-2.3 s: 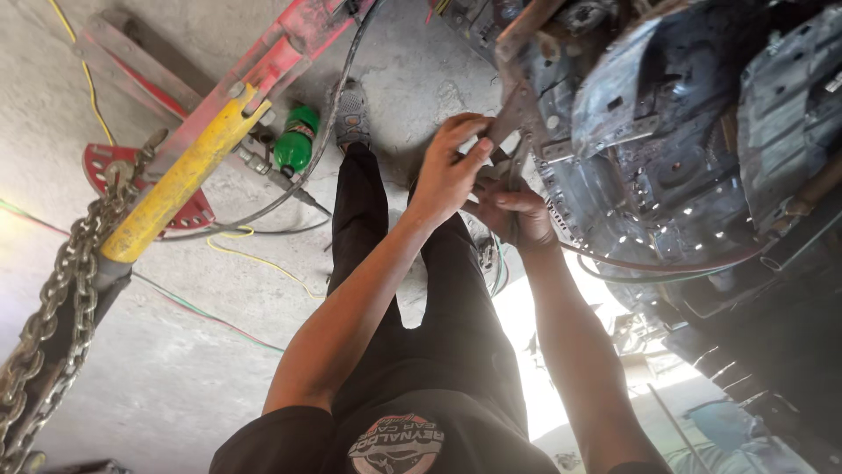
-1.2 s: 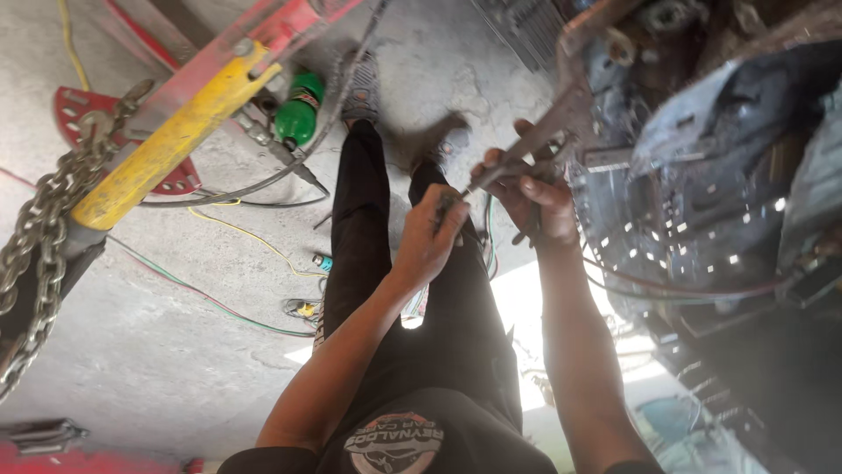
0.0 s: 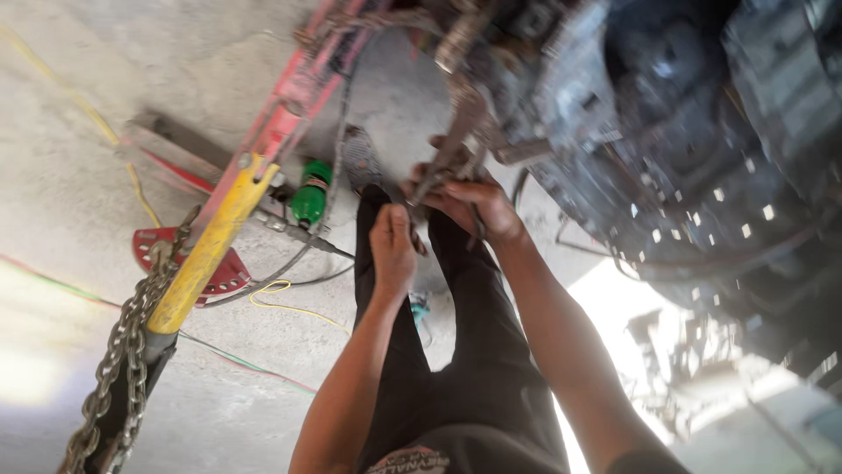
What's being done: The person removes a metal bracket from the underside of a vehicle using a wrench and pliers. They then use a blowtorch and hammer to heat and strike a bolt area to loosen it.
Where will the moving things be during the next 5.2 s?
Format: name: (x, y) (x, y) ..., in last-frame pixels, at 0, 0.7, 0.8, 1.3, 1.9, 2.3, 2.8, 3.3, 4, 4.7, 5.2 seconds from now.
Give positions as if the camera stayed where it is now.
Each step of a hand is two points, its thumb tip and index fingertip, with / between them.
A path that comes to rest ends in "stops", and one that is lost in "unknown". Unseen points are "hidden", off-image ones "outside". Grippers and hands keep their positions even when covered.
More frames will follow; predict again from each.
rusty locking pliers: (459, 132) (476, 136) (478, 136) (468, 133) (475, 129) (471, 130) (473, 132) (472, 133) (466, 125) (469, 126) (453, 127)
left hand: (398, 208)/(413, 220) (417, 199)/(432, 228) (421, 202)/(433, 220) (489, 248)/(412, 169) (486, 253)/(433, 168) (466, 232)/(401, 170) (406, 200)/(426, 227) (406, 200)/(420, 218) (470, 238)/(418, 154) (466, 233)/(413, 154) (455, 232)/(396, 178)
right hand: (451, 185)/(434, 137) (454, 184)/(445, 137) (453, 178)/(446, 138) (458, 172)/(441, 148) (455, 168)/(440, 153) (456, 166)/(440, 148) (456, 166)/(433, 137) (450, 162)/(435, 143) (452, 159)/(434, 146) (439, 152)/(428, 145) (433, 178)/(418, 143)

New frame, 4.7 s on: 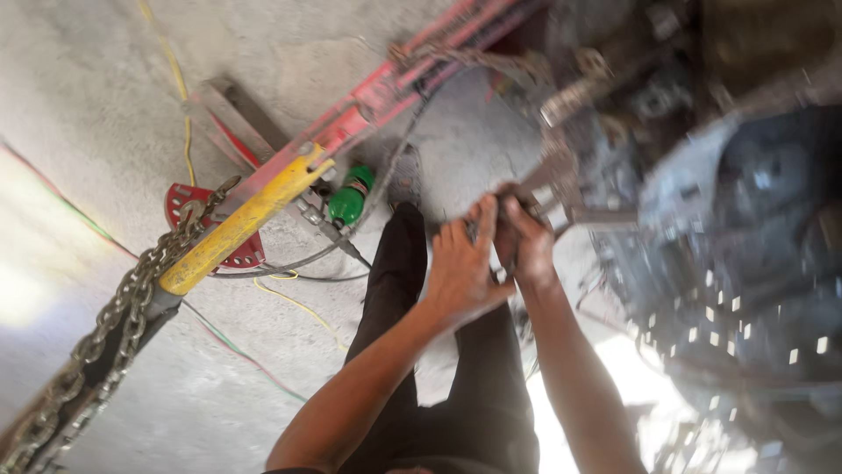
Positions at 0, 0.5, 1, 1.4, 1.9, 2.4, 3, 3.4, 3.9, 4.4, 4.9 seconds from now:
rusty locking pliers: (546, 184) (542, 187) (533, 192) (537, 185) (542, 189) (564, 211) (563, 212) (556, 189) (521, 212) stops
left hand: (510, 285)/(485, 195) (501, 282)/(463, 213) (457, 235)/(462, 245) (450, 221)/(459, 253) (512, 196)/(536, 196) (517, 234)/(542, 232) (510, 221)/(535, 227) (507, 191)/(522, 180) (462, 233)/(444, 192) (377, 260)/(371, 250) outside
right hand: (510, 201)/(499, 190) (498, 224)/(490, 185) (504, 228)/(501, 182) (509, 219)/(500, 187) (522, 224)/(504, 197) (525, 256)/(513, 246) (525, 251)/(506, 252) (529, 197)/(517, 195) (513, 279)/(518, 267) (580, 330)/(583, 316) (636, 365)/(644, 352)

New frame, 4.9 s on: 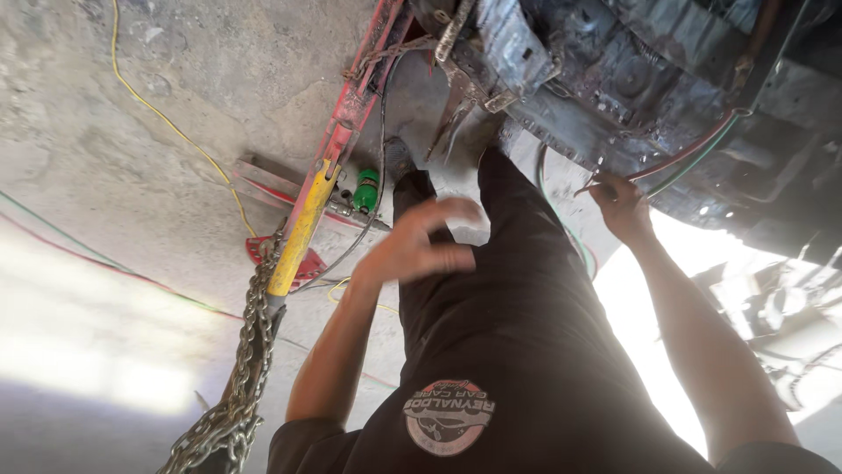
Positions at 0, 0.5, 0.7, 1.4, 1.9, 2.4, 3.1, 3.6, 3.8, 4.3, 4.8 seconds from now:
brass gas torch with hoses: (759, 39) (759, 39) (759, 39) (759, 39) (759, 39) (759, 39) (825, 21) (837, 152) (785, 222) (694, 223) (642, 205)
long perforated sheet-metal panel: hidden hidden hidden (830, 82) (830, 82) (830, 82) (830, 82) (830, 82) (760, 69) (768, 72) outside
dark metal pipe: (776, 47) (776, 47) (776, 47) (776, 47) (776, 47) (841, 15) outside outside outside stops
left hand: (470, 264)/(476, 221) outside outside (498, 215)/(491, 215) (467, 221)/(462, 230) (740, 65)/(709, 50) outside outside (683, 73)/(658, 96) (701, 51)/(704, 64) (709, 62)/(708, 60)
right hand: (593, 191)/(597, 180) (653, 177)/(652, 173) (734, 145)/(738, 136) outside (780, 135)/(786, 134) (710, 156)/(700, 165) (727, 97)/(708, 87) (738, 230)/(721, 215) (712, 296)/(698, 280) (660, 287)/(648, 272) (623, 239)/(618, 223)

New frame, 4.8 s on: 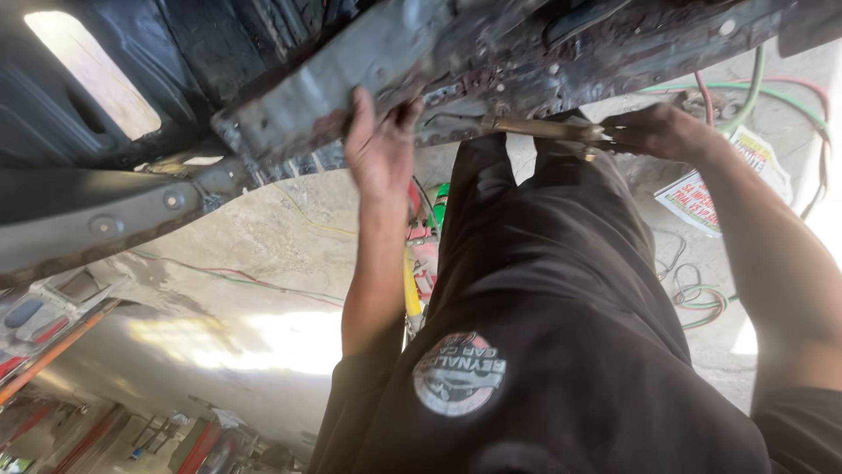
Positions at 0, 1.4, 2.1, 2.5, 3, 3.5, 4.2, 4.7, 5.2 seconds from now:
long perforated sheet-metal panel: (388, 53) (444, 181) (556, 121) (556, 126) (554, 120) (536, 117) (562, 114) (588, 108) (605, 78)
left hand: (358, 99)/(375, 77) (370, 258)/(383, 240) (458, 167)/(473, 166) (452, 175)/(465, 173) (454, 167)/(469, 169) (465, 144)/(477, 145) (481, 141)/(497, 134) (487, 139)/(502, 129) (498, 122)/(517, 115)

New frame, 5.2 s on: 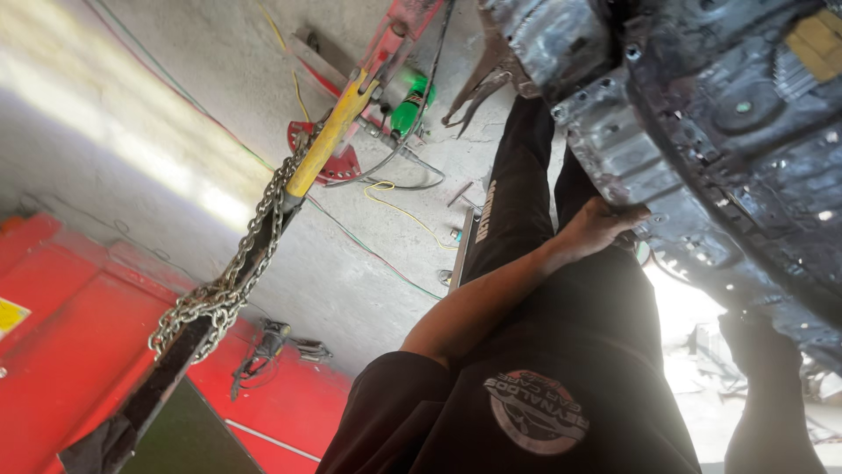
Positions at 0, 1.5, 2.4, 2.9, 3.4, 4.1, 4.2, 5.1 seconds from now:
brass gas torch with hoses: hidden hidden hidden (666, 173) (666, 173) (666, 173) (653, 136) (653, 167)
long perforated sheet-metal panel: (697, 230) (617, 200) (630, 187) outside outside outside stops
left hand: (658, 207)/(663, 209) (573, 156)/(575, 172) (596, 164)/(596, 175) outside unknown
right hand: (712, 312)/(742, 297) (711, 287)/(691, 283) (692, 267)/(686, 270) outside (797, 260)/(793, 237) (682, 207)/(687, 190) (652, 162)/(662, 145) (670, 212)/(695, 210)

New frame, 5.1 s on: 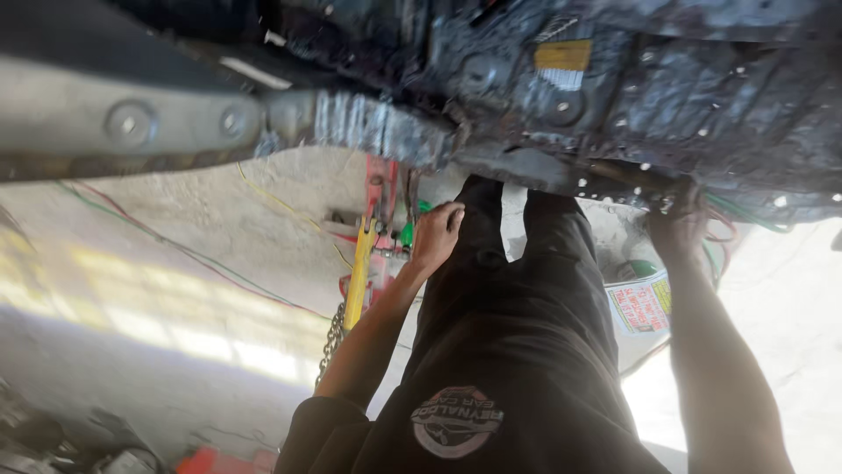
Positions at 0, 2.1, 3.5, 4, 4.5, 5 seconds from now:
brass gas torch with hoses: (625, 175) (575, 293) (500, 300) (504, 311) (495, 316) (538, 277)
small blue lighter: hidden hidden (476, 323) (482, 319) (480, 315) (500, 314)
left hand: (462, 207)/(462, 202) outside (482, 283)/(491, 286) (484, 283)/(493, 292) (485, 280)/(492, 291) (520, 318)/(515, 316)
right hand: (656, 201)/(676, 188) (604, 354)/(611, 326) (536, 358)/(538, 317) (545, 342)/(534, 299) (533, 350)/(513, 316) (551, 358)/(560, 309)

